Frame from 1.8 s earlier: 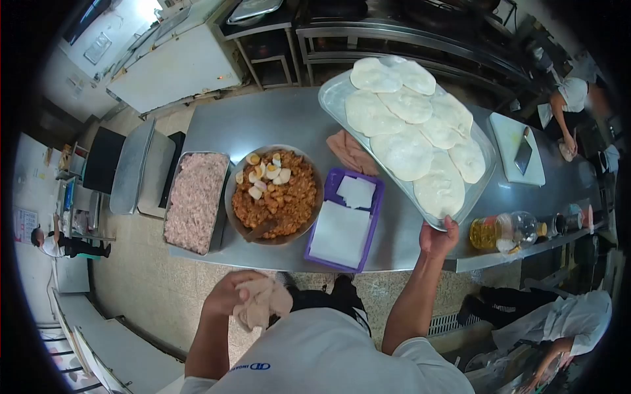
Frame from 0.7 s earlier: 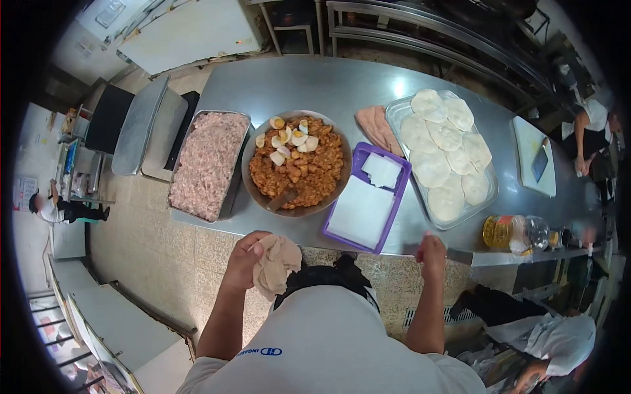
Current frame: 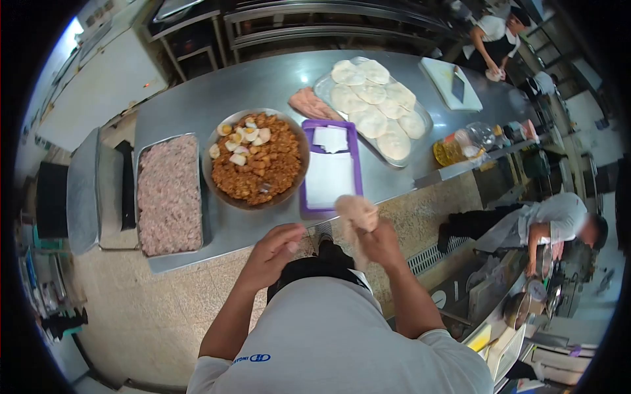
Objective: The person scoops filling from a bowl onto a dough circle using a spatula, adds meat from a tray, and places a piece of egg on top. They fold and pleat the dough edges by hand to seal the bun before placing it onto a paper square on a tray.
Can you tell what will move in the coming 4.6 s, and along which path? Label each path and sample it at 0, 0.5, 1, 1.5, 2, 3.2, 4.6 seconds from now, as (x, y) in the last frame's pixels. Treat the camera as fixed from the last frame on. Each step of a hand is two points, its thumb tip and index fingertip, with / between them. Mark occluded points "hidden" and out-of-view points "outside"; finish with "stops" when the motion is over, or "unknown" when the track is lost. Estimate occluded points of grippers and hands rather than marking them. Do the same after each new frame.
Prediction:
crumpled beige cloth: (357, 217) (472, 154) (455, 168) stops
flat metal spatula: hidden hidden hidden hidden hidden (272, 70) (256, 87)
flat metal spatula: (264, 190) (264, 190) (264, 190) (268, 190) (272, 191) (202, 191) (295, 151)
left hand: (295, 243)/(301, 227) (327, 214)/(329, 210) (319, 206)/(317, 208) (253, 237)/(258, 248) (261, 195)/(261, 181) (171, 196)/(175, 195) (228, 221)/(225, 212)
right hand: (357, 224)/(354, 216) (471, 162)/(481, 153) (429, 141)/(431, 146) (267, 212)/(266, 204) (270, 193)/(267, 184) (291, 37)/(295, 37) (318, 162)/(315, 153)

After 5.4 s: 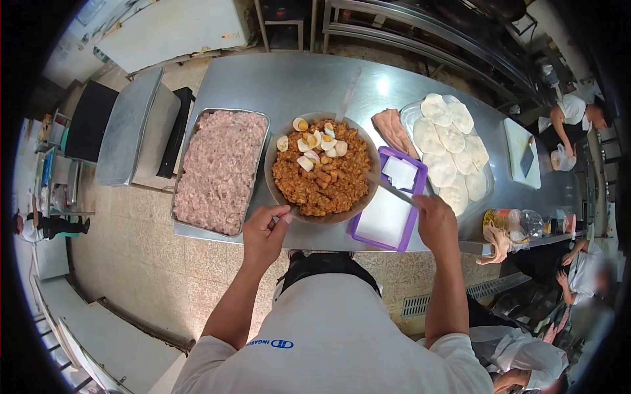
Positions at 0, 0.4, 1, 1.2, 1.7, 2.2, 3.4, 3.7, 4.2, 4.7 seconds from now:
flat metal spatula: (391, 190) (371, 161) (368, 164) (361, 158) (248, 126) (342, 125) (357, 147) (331, 129) (307, 115) (348, 125)
boiled egg piece: (341, 148) (341, 148) (347, 146) (339, 140) (230, 123) stops
boiled egg piece: (329, 129) (329, 129) (329, 129) (329, 129) (329, 129) (329, 129) (329, 131) (302, 118) (243, 123) (243, 123)
left hand: (289, 215)/(286, 206) (277, 226)/(274, 219) (268, 229)/(265, 222) (262, 229)/(258, 222) (243, 230)/(241, 224) (245, 227)/(242, 221) (263, 222)/(260, 215) (254, 225)/(251, 218) (238, 235)/(234, 229) (261, 234)/(258, 228)
right hand: (422, 206)/(415, 199) (398, 172)/(393, 164) (388, 179)/(386, 172) (383, 176)/(382, 168) (276, 127)/(270, 120) (376, 134)/(369, 126) (380, 156)/(376, 149) (359, 139)/(355, 132) (340, 121)/(334, 114) (365, 123)/(356, 118)

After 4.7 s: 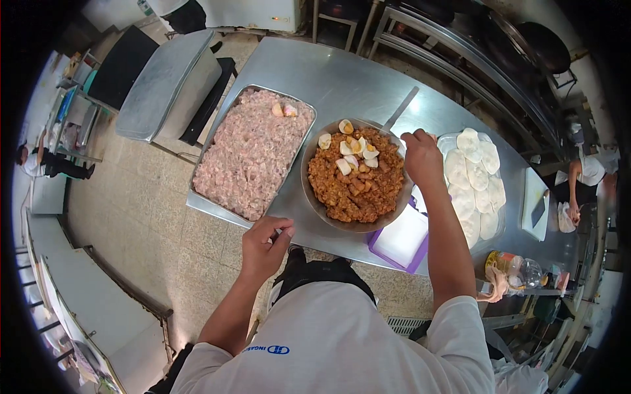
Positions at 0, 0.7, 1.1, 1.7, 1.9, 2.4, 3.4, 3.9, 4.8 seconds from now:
flat metal spatula: (395, 141) (363, 126) (377, 124) (361, 127) (330, 108) (399, 143) (389, 178) (338, 134) (384, 199)
boiled egg piece: (346, 126) (346, 126) (346, 126) (332, 125) (296, 109) (287, 114) stops
boiled egg piece: (371, 163) (371, 163) (371, 163) (371, 163) (371, 163) (371, 163) (366, 158) (308, 116) (249, 97)
left hand: (290, 228)/(289, 221) (289, 231)/(287, 225) (284, 235)/(282, 230) (280, 240)/(278, 234) (280, 239)/(279, 232) (279, 237)/(277, 231) (296, 237)/(294, 231) (288, 236)/(287, 229) (305, 230)/(306, 222)
right hand: (412, 143)/(405, 137) (401, 127)/(392, 123) (410, 126)/(403, 123) (387, 126)/(384, 122) (360, 107)/(358, 103) (426, 156)/(426, 152) (409, 191)/(410, 187) (365, 144)/(364, 139) (406, 217)/(407, 214)

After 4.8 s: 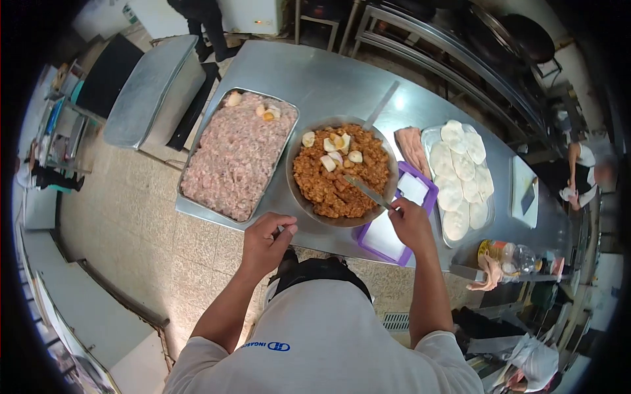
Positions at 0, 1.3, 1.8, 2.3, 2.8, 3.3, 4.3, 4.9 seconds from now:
flat metal spatula: (370, 193) (282, 128) (351, 165) (351, 184) (341, 177) (308, 149) (385, 189) (373, 176)
boiled egg piece: (336, 158) (257, 109) (251, 114) stops
boiled egg piece: (328, 163) (328, 163) (328, 163) (323, 158) (320, 157) (284, 130) (235, 109) (235, 109)
left hand: (293, 227)/(293, 218) (271, 232)/(270, 225) (264, 231)/(262, 224) (291, 228)/(291, 220) (271, 233)/(270, 225) (260, 231)/(259, 223) (303, 233)/(301, 226) (296, 235)/(295, 227)
right hand: (393, 210)/(394, 207) (303, 139)/(300, 130) (379, 186)/(377, 175) (370, 200)/(370, 192) (360, 194)/(362, 189) (331, 162)/(333, 154) (409, 204)/(409, 201) (392, 189)/(391, 186)

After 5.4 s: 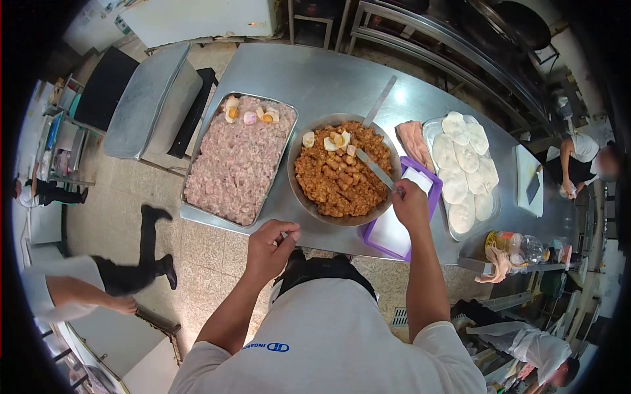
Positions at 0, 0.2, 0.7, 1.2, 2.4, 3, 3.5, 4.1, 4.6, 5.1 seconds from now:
flat metal spatula: (377, 170) (384, 170) (374, 172) (373, 170) (338, 112) (378, 163) (373, 163) (371, 165) (296, 115) (355, 130)
boiled egg piece: (351, 151) (352, 151) (352, 148) (355, 147) (239, 103) stops
boiled egg piece: (345, 139) (345, 139) (345, 139) (345, 139) (345, 139) (345, 139) (346, 140) (350, 144) (268, 100) (242, 109)
left hand: (296, 233)/(294, 226) (290, 230)/(289, 224) (287, 230)/(285, 223) (290, 232)/(289, 224) (267, 239)/(265, 233) (300, 233)/(300, 226) (292, 238)/(292, 231) (288, 238)/(286, 231) (280, 240)/(280, 233) (278, 240)/(276, 232)
right hand: (397, 191)/(398, 185) (404, 189)/(405, 183) (394, 191)/(395, 186) (392, 190)/(392, 185) (370, 126)/(368, 120) (401, 178)/(401, 170) (391, 178)/(392, 171) (387, 181)/(390, 179) (323, 123)/(322, 116) (384, 141)/(383, 137)

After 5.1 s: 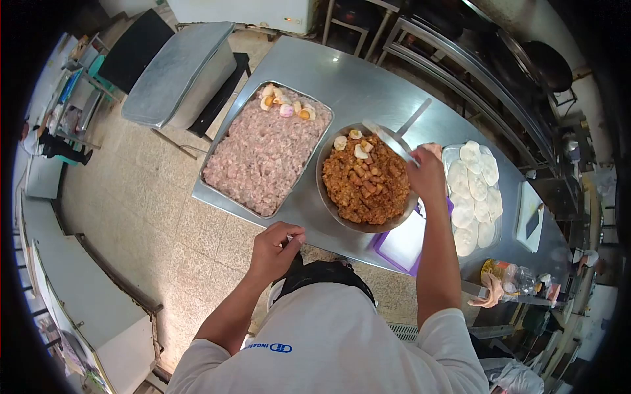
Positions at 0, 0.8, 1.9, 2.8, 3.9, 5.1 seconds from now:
flat metal spatula: (390, 143) (378, 173) (297, 113) (400, 226) (416, 239) (389, 226)
boiled egg piece: (361, 152) (360, 152) (279, 97) hidden hidden hidden
flat white dough circle: (464, 239) (464, 239) (464, 239) (464, 239) (457, 238) (321, 207)
left hand: (301, 235)/(300, 227) (309, 233)/(309, 226) (264, 219)/(264, 212) (371, 244)/(367, 241) (426, 283)/(421, 281) (268, 199)/(322, 171)
right hand: (414, 158)/(413, 154) (393, 195)/(394, 186) (320, 129)/(323, 132) (406, 232)/(408, 232) (467, 234)/(467, 235) (401, 260)/(408, 238)

